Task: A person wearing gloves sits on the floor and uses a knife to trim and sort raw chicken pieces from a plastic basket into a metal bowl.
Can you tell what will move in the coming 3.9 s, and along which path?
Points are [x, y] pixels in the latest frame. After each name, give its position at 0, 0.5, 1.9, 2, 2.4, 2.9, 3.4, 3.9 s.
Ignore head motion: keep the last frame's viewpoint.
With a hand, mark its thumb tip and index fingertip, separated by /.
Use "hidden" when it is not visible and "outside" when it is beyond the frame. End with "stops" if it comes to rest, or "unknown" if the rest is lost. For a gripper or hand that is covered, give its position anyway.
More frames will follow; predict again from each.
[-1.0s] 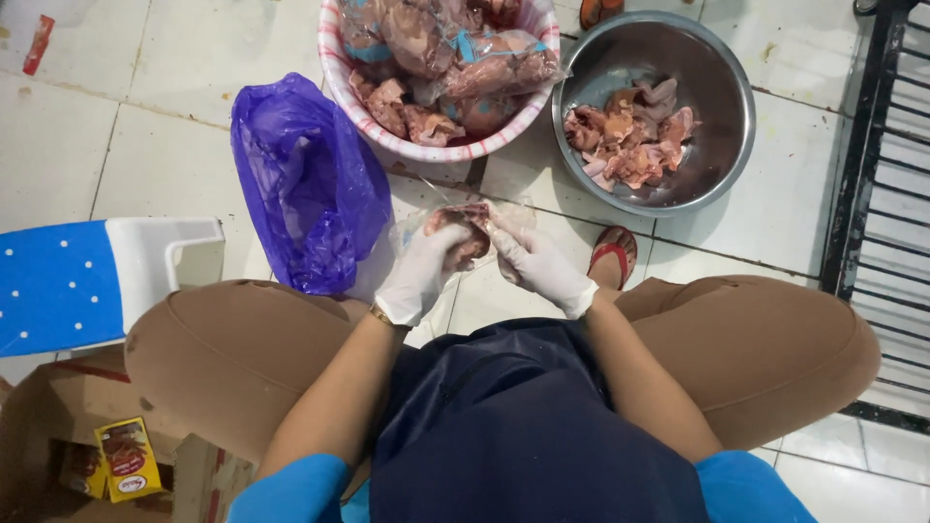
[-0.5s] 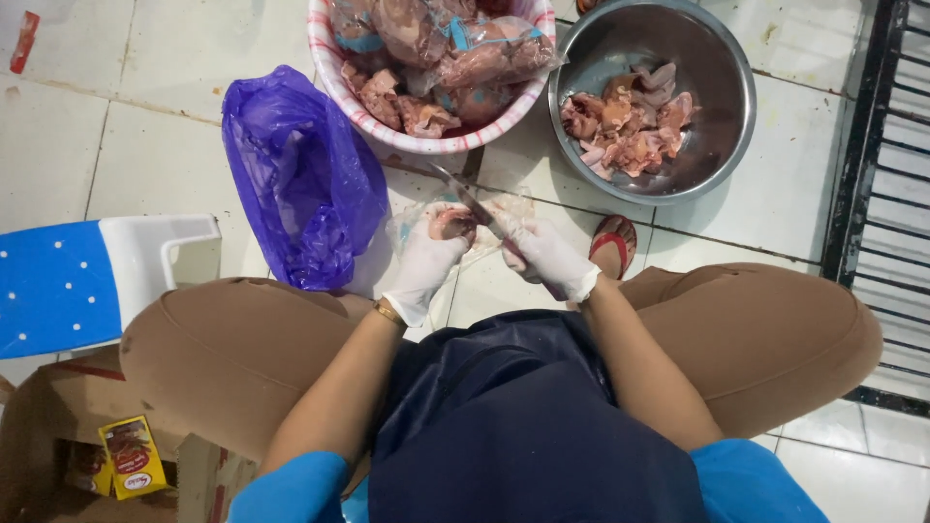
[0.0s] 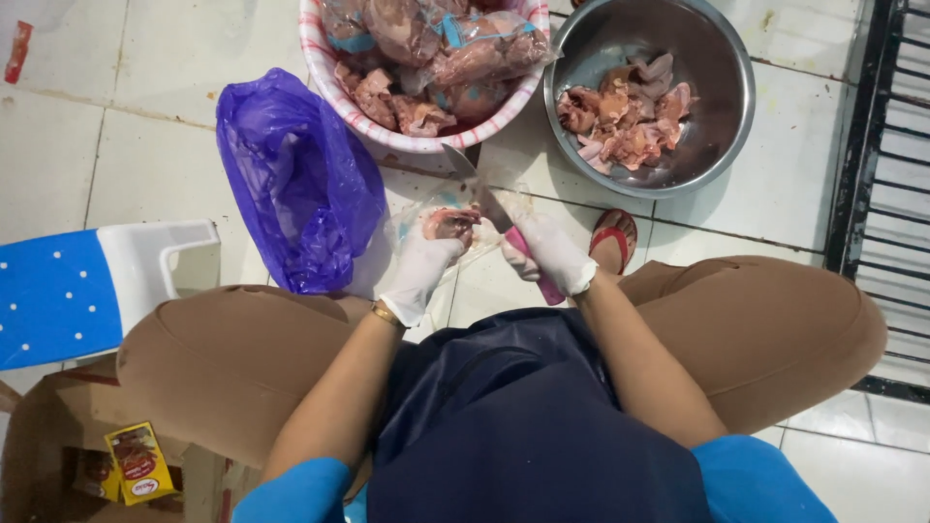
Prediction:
knife with pink handle: [504, 224] [507, 225] [608, 163] [583, 169] [522, 210] [531, 198] [568, 211] [561, 198]
clear plastic bag with blue print: [429, 212] [429, 212] [457, 221] [460, 222] [458, 214] [465, 210] [497, 228] [486, 222]
left hand: [486, 235]/[473, 212] [460, 239]/[456, 235] [483, 265]/[475, 268] [484, 278]/[478, 278] [449, 254]/[450, 259] [449, 270]/[456, 277] [476, 272]/[475, 281] [371, 246]/[374, 215]
right hand: [502, 203]/[514, 262] [506, 201]/[500, 244] [579, 159]/[570, 170] [559, 167]/[551, 173] [521, 216]/[528, 217] [534, 209]/[536, 210] [569, 223]/[578, 228] [568, 212]/[579, 218]

